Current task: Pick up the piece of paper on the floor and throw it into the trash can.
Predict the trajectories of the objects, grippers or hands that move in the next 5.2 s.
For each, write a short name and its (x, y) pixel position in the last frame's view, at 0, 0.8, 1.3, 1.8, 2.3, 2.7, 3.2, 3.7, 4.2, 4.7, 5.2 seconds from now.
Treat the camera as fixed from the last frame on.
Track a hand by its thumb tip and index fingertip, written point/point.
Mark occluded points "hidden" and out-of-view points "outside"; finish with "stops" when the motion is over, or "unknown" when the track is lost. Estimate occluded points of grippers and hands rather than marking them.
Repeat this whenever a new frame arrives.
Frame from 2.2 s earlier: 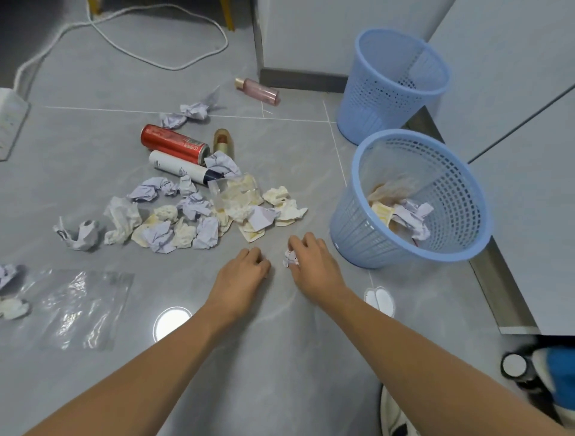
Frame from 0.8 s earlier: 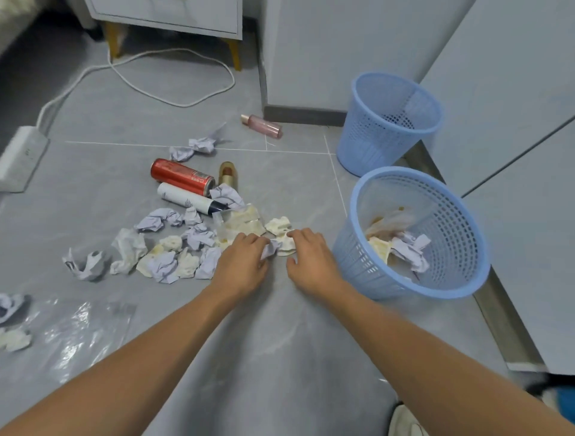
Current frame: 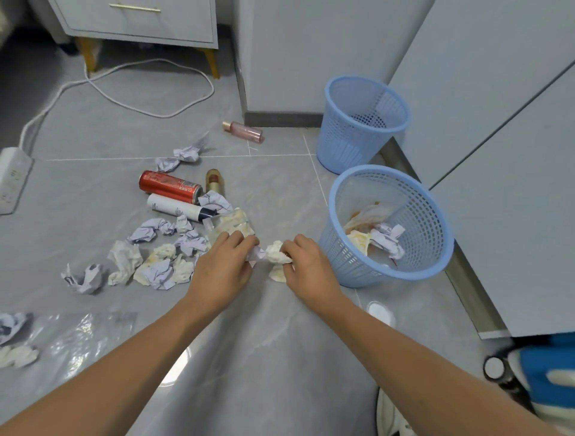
folded lavender paper: (257, 254) (384, 234) hidden hidden hidden hidden hidden hidden hidden hidden hidden
crumpled cream tissue: (277, 253) (408, 235) hidden hidden hidden hidden hidden hidden hidden hidden hidden
flat cream paper piece: (278, 274) (278, 274) (278, 274) (274, 287) (276, 292) (296, 242) (424, 224) hidden hidden hidden hidden
flat cream paper piece: (247, 266) (247, 266) (247, 266) (247, 263) (245, 279) (243, 280) (240, 283) (226, 291) (216, 296) (244, 299) (398, 212)
crumpled lavender paper: (203, 266) (203, 266) (203, 266) (203, 266) (203, 266) (203, 266) (203, 266) (205, 268) (208, 270) (270, 238) (362, 191)
left hand: (243, 264)/(254, 248) (381, 238)/(390, 205) (251, 245)/(254, 229) (242, 284)/(249, 266) (238, 287)/(236, 292) (272, 247)/(266, 247) (394, 209)/(383, 200) (221, 265)/(219, 257) (208, 278)/(209, 257) (213, 288)/(219, 277) (362, 205)/(372, 186)
right hand: (293, 264)/(287, 259) (405, 243)/(408, 228) (311, 240)/(305, 228) (277, 296)/(269, 270) (292, 301)/(281, 298) (310, 254)/(303, 250) (415, 232)/(414, 228) (269, 247)/(262, 239) (218, 303)/(215, 281) (246, 295)/(250, 294) (379, 213)/(385, 215)

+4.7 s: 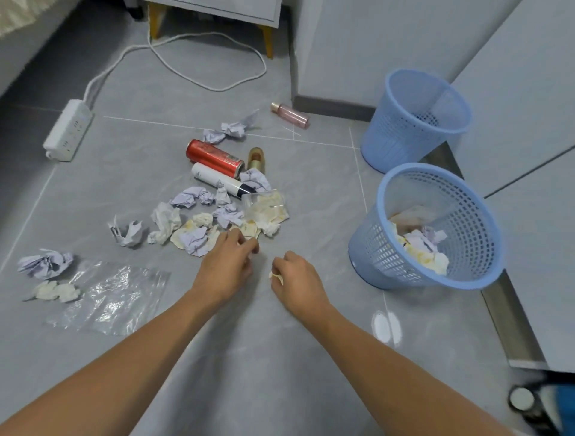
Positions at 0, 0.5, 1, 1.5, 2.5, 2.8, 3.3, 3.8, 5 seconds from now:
flat cream paper piece: (276, 277) (467, 211) hidden hidden hidden hidden hidden hidden hidden
crumpled lavender paper: (312, 221) (422, 185) hidden hidden hidden hidden hidden hidden hidden
crumpled lavender paper: (193, 239) (193, 239) (193, 239) (200, 238) (218, 235) (367, 178) hidden hidden hidden
stained cream paper scrap: (250, 230) (250, 230) (246, 231) (242, 231) (254, 243) (379, 204) (431, 229) hidden hidden
crumpled lavender paper: (228, 216) (228, 216) (228, 216) (228, 216) (228, 216) (228, 216) (228, 216) (228, 216) (270, 219)
small white tissue wad: (203, 219) (203, 219) (203, 219) (203, 219) (203, 219) (203, 219) (203, 219) (203, 219) (254, 234)
left hand: (245, 262)/(253, 252) (422, 200)/(436, 182) (318, 227)/(316, 209) (212, 260)/(214, 240) (221, 239)/(218, 231) (371, 184)/(366, 175) (399, 205)/(388, 190) (211, 250)/(209, 237) (251, 235)/(252, 222)
right hand: (276, 275)/(279, 274) (437, 211)/(443, 214) (356, 220)/(352, 208) (249, 257)/(242, 239) (250, 246)/(253, 241) (381, 199)/(387, 194) (436, 221)/(436, 217) (239, 235)/(235, 225) (275, 229)/(271, 205)

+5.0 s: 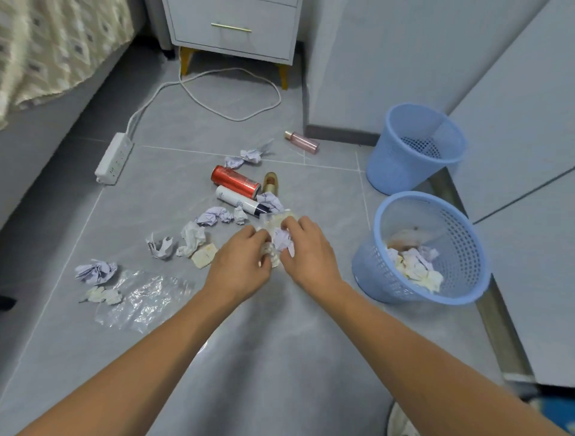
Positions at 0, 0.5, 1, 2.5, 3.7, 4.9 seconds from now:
crumpled lavender paper: (282, 240) (452, 252) hidden hidden hidden hidden
small white tissue wad: (269, 253) (443, 238) hidden hidden hidden hidden
crumpled white tissue: (191, 238) (191, 238) (191, 238) (242, 238) hidden hidden
twisted white paper: (161, 246) (161, 246) (161, 246) (211, 245) hidden hidden
flat cream paper piece: (204, 255) (204, 255) (204, 255) (204, 255) (204, 255) (236, 275)
folded cream paper: (263, 254) (263, 254) (263, 254) (263, 254) (263, 254) (261, 272)
left hand: (267, 254)/(267, 243) (447, 239)/(445, 213) (266, 250)/(257, 236) (215, 254)/(211, 239) (254, 273)/(253, 259) (231, 284)/(230, 278)
right hand: (286, 249)/(284, 229) (459, 266)/(464, 234) (310, 240)/(307, 223) (242, 242)/(239, 234) (283, 260)/(281, 248) (261, 278)/(261, 271)

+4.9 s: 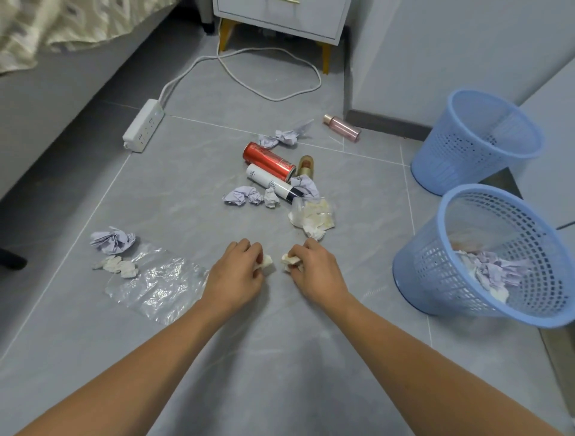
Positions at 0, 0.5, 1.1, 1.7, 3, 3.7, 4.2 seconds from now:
flat cream paper piece: (264, 261) (498, 187) hidden hidden hidden hidden hidden
folded cream paper: (291, 261) (441, 218) hidden hidden hidden hidden hidden
small cream paper square: hidden hidden (309, 258) (307, 266) (506, 241) hidden hidden
small white paper scrap: (314, 233) (314, 233) (314, 233) (316, 228) (510, 208) hidden hidden
left hand: (257, 269)/(257, 263) (408, 225)/(412, 214) (391, 250)/(387, 238) (298, 271)/(304, 258) (471, 236)/(459, 227) (179, 244)/(179, 236) (127, 275)/(121, 255)
right hand: (291, 267)/(291, 259) (445, 227)/(446, 214) (453, 243)/(453, 222) (313, 247)/(306, 229) (494, 250)/(486, 235) (209, 247)/(204, 238) (147, 259)/(136, 243)

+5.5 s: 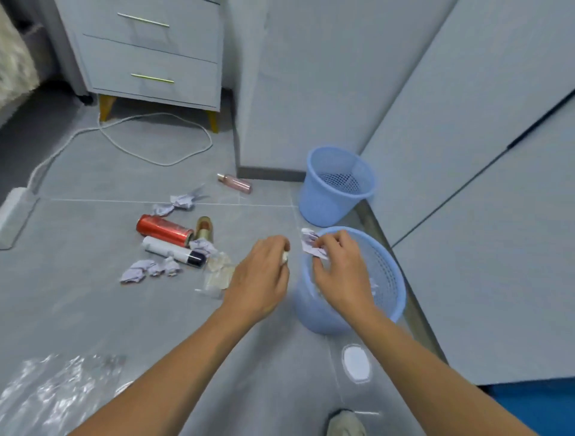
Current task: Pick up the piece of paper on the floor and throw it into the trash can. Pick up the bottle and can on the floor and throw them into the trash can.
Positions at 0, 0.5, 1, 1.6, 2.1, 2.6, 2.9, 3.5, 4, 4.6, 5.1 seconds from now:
clear plastic bag: (61, 391) (61, 391) (61, 391) (101, 373) (132, 322) (330, 251) (349, 303) (340, 310) stops
long crumpled lavender paper: (138, 271) (138, 271) (138, 271) (127, 292) (147, 282) (351, 244) (363, 279) hidden hidden hidden hidden
left hand: (281, 263)/(286, 254) (313, 278)/(306, 271) (117, 338)/(115, 326) (78, 387)/(67, 382) (96, 328)/(108, 313) (308, 251)/(317, 241) (351, 296)/(339, 277) (329, 268)/(327, 253) (299, 225)/(285, 206) (128, 36)/(123, 14) (168, 111)/(174, 106)
right hand: (318, 258)/(317, 250) (329, 258)/(326, 254) (143, 305)/(137, 292) (136, 296)/(123, 290) (147, 287)/(139, 280) (352, 249)/(352, 242) (372, 288)/(361, 275) (341, 263)/(338, 253) (338, 235)/(333, 226) (220, 95)/(235, 85) (240, 138)/(252, 132)

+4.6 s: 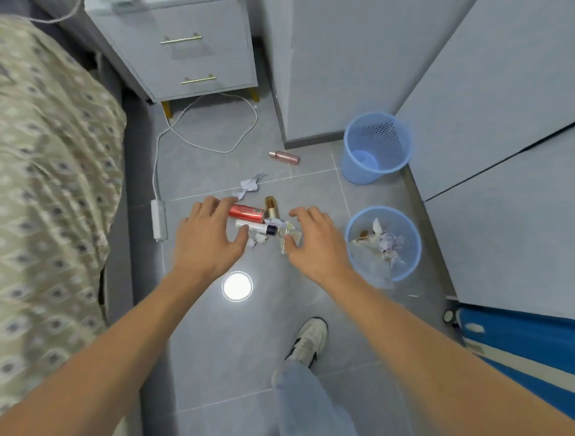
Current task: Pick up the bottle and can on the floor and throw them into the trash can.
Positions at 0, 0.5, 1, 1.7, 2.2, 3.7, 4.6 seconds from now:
red can: (246, 213) (246, 213) (246, 213) (245, 213) (273, 178) (360, 153) (348, 150)
small clear bottle: (287, 237) (287, 237) (287, 237) (283, 237) (290, 209) (362, 159) hidden
left hand: (246, 225)/(234, 199) (249, 194)/(248, 181) (253, 211)/(258, 202) (258, 221)/(260, 210) (275, 182)/(278, 169) (360, 148)/(363, 138) (269, 170)/(273, 162)
right hand: (288, 234)/(292, 214) (295, 206)/(301, 194) (280, 231)/(292, 227) (276, 243)/(291, 234) (290, 201)/(305, 189) (370, 154)/(375, 151) (272, 199)/(280, 193)

